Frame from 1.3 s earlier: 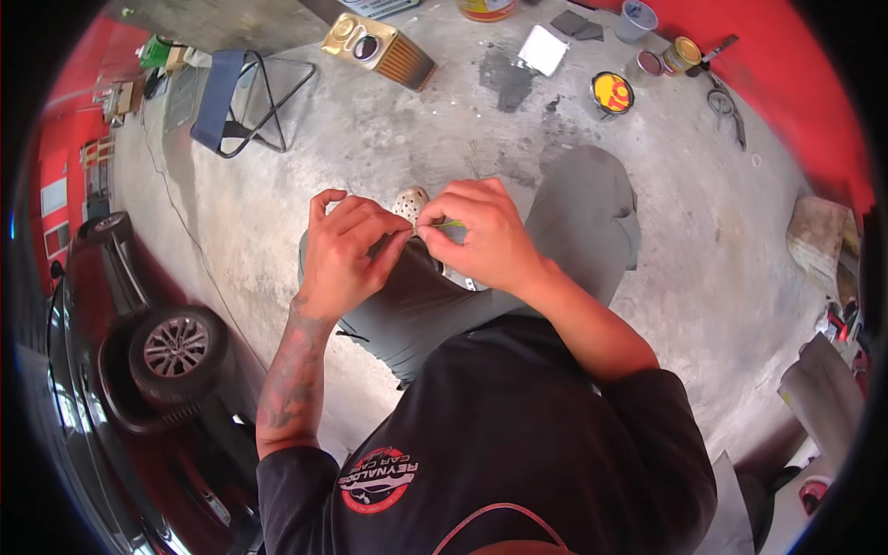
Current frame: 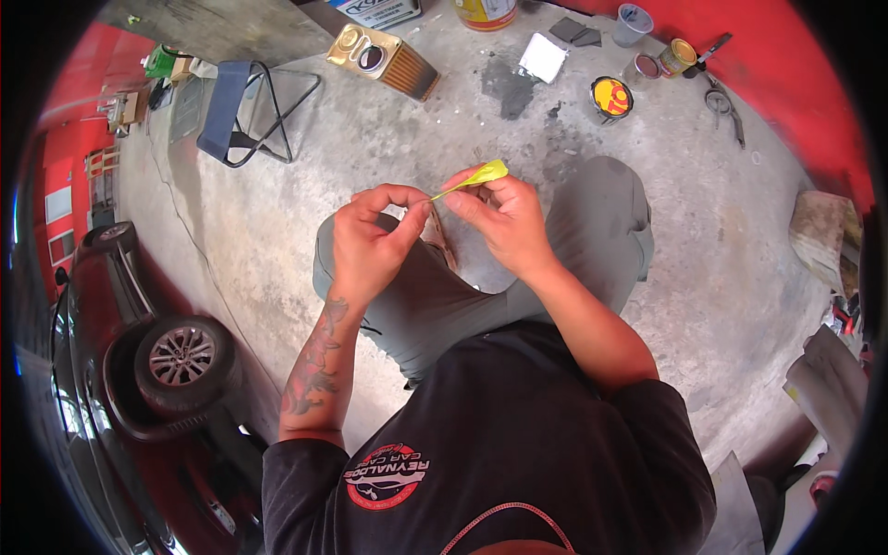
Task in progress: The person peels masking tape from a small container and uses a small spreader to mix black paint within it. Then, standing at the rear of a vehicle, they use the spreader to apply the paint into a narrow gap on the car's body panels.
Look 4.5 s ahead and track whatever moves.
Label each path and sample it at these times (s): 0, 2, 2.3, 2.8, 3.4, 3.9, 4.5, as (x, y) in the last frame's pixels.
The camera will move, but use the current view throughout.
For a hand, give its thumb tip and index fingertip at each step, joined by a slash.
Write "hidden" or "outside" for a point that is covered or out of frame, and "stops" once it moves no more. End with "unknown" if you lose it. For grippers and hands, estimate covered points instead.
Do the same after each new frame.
small can of black paint: (370, 58) (160, 354) outside outside outside outside outside
small spreader of twisted yellow masking tape: (476, 176) hidden hidden outside outside outside outside
left hand: (416, 204)/(415, 200) (211, 339)/(177, 305) outside/(204, 536) outside outside outside outside
right hand: (448, 197)/(447, 182) (198, 35)/(228, 37) (55, 403)/(61, 390) outside outside outside outside

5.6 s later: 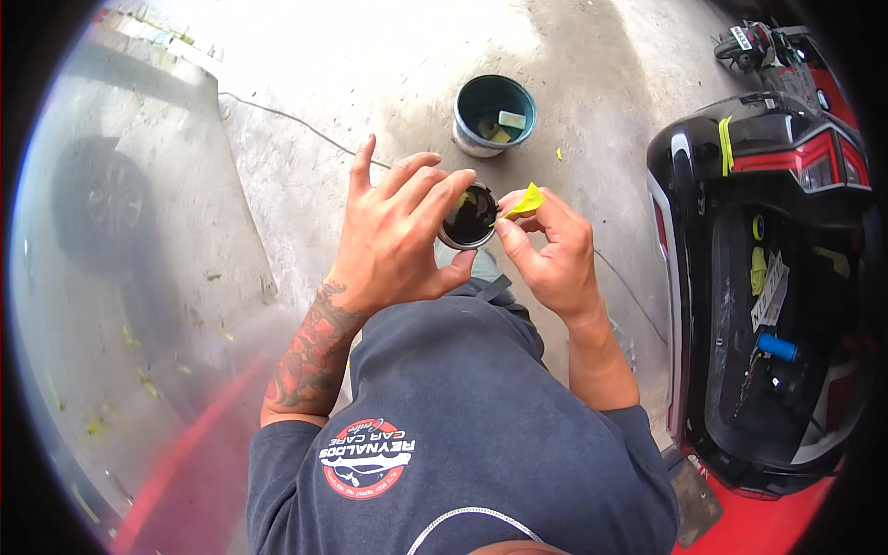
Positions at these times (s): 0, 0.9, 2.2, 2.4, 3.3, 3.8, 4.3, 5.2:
small can of black paint: (468, 215) outside (703, 98) (702, 115) (707, 127) (703, 97) (690, 98) (689, 104)
small spreader of twisted yellow masking tape: (524, 204) outside (713, 110) (711, 125) (719, 143) (686, 116) stops
left hand: (462, 241)/(473, 173) outside (693, 89)/(716, 108) (693, 106)/(714, 125) (697, 118)/(717, 136) (695, 90)/(713, 113) (683, 89)/(699, 113) (681, 94)/(700, 118)
right hand: (507, 218)/(508, 207) outside (706, 102)/(709, 107) (704, 117)/(707, 124) (711, 137)/(712, 139) (686, 128)/(689, 129) (690, 106)/(691, 111) (686, 104)/(687, 110)

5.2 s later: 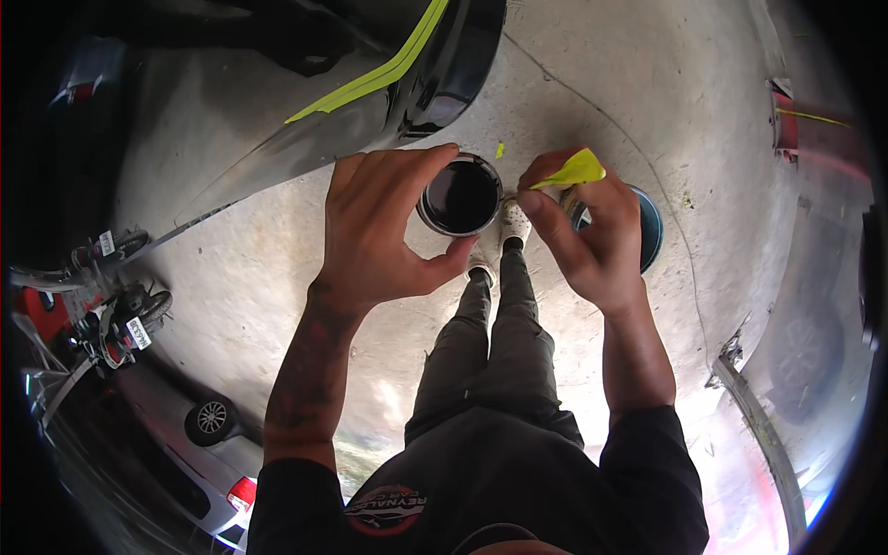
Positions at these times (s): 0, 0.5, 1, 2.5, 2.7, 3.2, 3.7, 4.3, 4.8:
small can of black paint: (461, 194) (483, 222) (492, 178) (500, 190) (502, 188) (512, 184) (520, 165) (484, 110) (461, 77)
small spreader of twisted yellow masking tape: (569, 172) (549, 212) (539, 172) (562, 176) (559, 177) (594, 184) (631, 161) (574, 38) outside
left hand: (455, 225)/(455, 147) (479, 248)/(488, 179) (483, 202)/(495, 145) (494, 214)/(503, 151) (493, 213)/(505, 148) (500, 211)/(510, 139) (516, 195)/(511, 114) (486, 147)/(468, 61) (470, 114)/(443, 45)
right hand: (521, 201)/(527, 181) (522, 227)/(531, 205) (519, 196)/(517, 173) (532, 192)/(535, 169) (535, 192)/(542, 174) (555, 201)/(562, 183) (577, 170)/(582, 156) (529, 90)/(525, 64) (495, 31)/(493, 20)

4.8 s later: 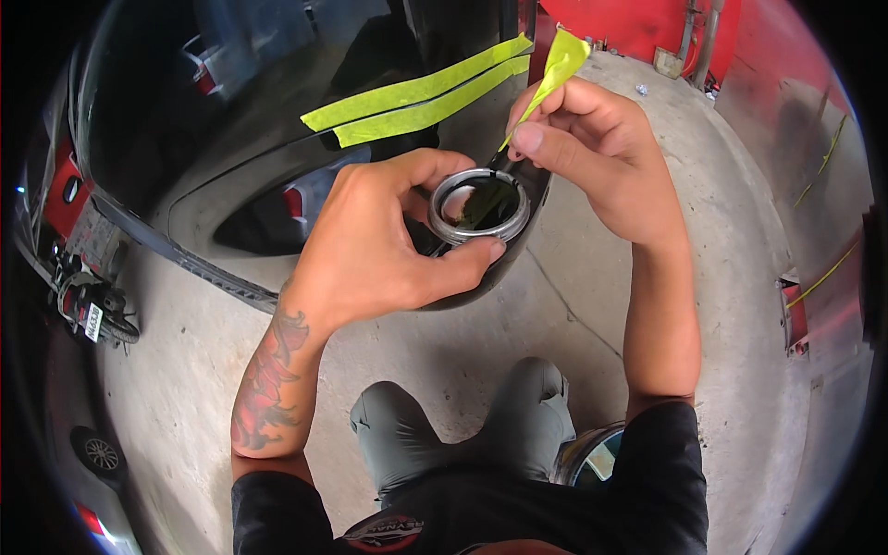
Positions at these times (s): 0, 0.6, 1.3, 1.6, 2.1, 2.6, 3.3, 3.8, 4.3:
small can of black paint: (479, 207) (457, 185) (445, 198) (443, 208) (442, 207) (449, 207) stops
small spreader of twisted yellow masking tape: (552, 78) (533, 68) (543, 88) (519, 104) (524, 100) (535, 93) (549, 105) (552, 62) (553, 116)
left hand: (478, 251)/(470, 171) (466, 221)/(446, 163) (433, 244)/(438, 160) (426, 263)/(432, 170) (429, 264)/(428, 168) (438, 264)/(437, 167) (442, 256)/(438, 167) (439, 259)/(437, 166) (435, 256)/(434, 164)
right hand: (518, 128)/(519, 124) (500, 118)/(501, 115) (512, 131)/(504, 124) (488, 155)/(481, 146) (492, 150)/(485, 139) (499, 141)/(489, 129) (511, 150)/(502, 135) (499, 93)/(493, 73) (507, 147)/(502, 137)

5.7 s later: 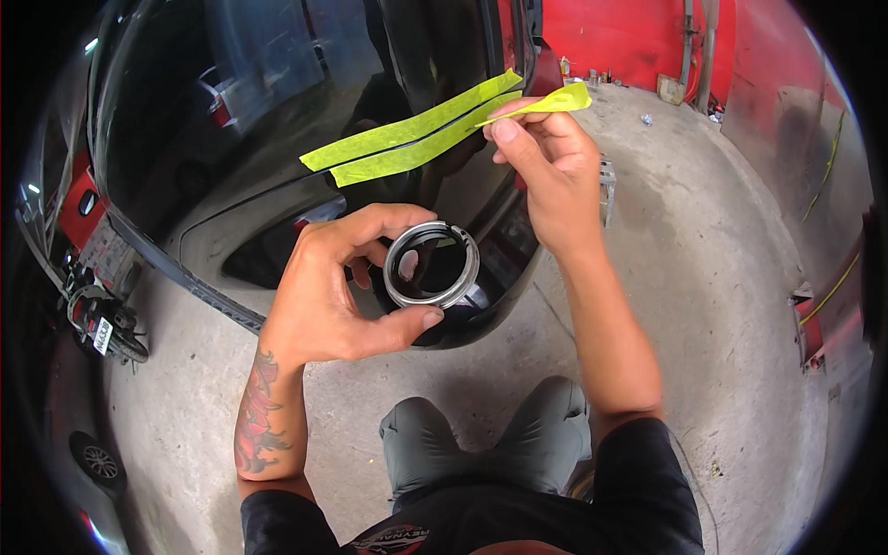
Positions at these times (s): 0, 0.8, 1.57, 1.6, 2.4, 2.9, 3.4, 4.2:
small spreader of twisted yellow masking tape: (544, 104) (525, 111) (526, 111) (526, 112) (526, 111) (524, 111) (532, 108) (532, 108)
right hand: (496, 123)/(489, 110) (473, 119)/(470, 112) (473, 120)/(471, 112) (473, 120)/(471, 111) (472, 122)/(472, 112) (470, 121)/(470, 111) (479, 116)/(476, 109) (480, 117)/(479, 109)

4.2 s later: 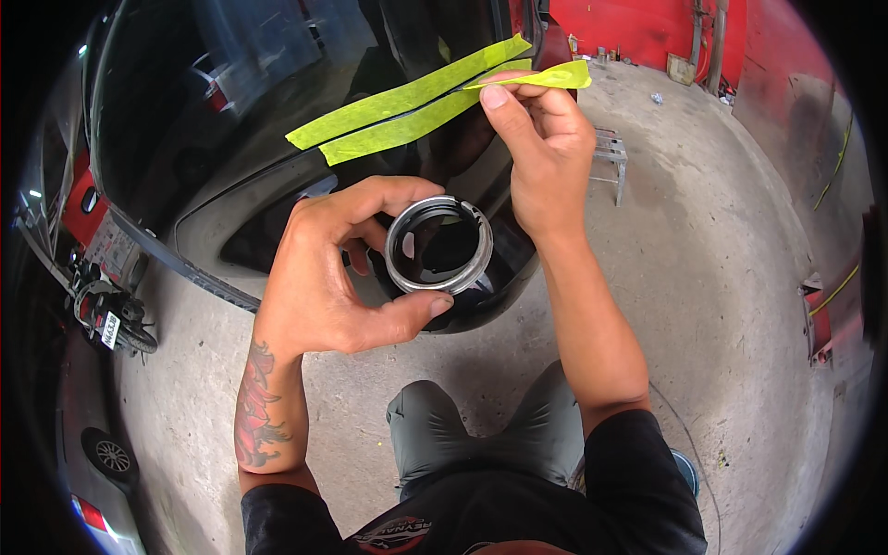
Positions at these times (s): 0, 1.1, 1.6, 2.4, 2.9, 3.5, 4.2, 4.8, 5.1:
small spreader of twisted yellow masking tape: (541, 78) (542, 76) (546, 75) (575, 111) (530, 159) (535, 172) (559, 154) (554, 72) (545, 69)
right hand: (484, 87)/(483, 80) (486, 85)/(486, 80) (488, 84)/(487, 78) (523, 141)/(520, 127) (495, 219)/(505, 203) (498, 234)/(499, 215) (518, 206)/(515, 190) (503, 84)/(498, 77) (492, 80)/(488, 76)

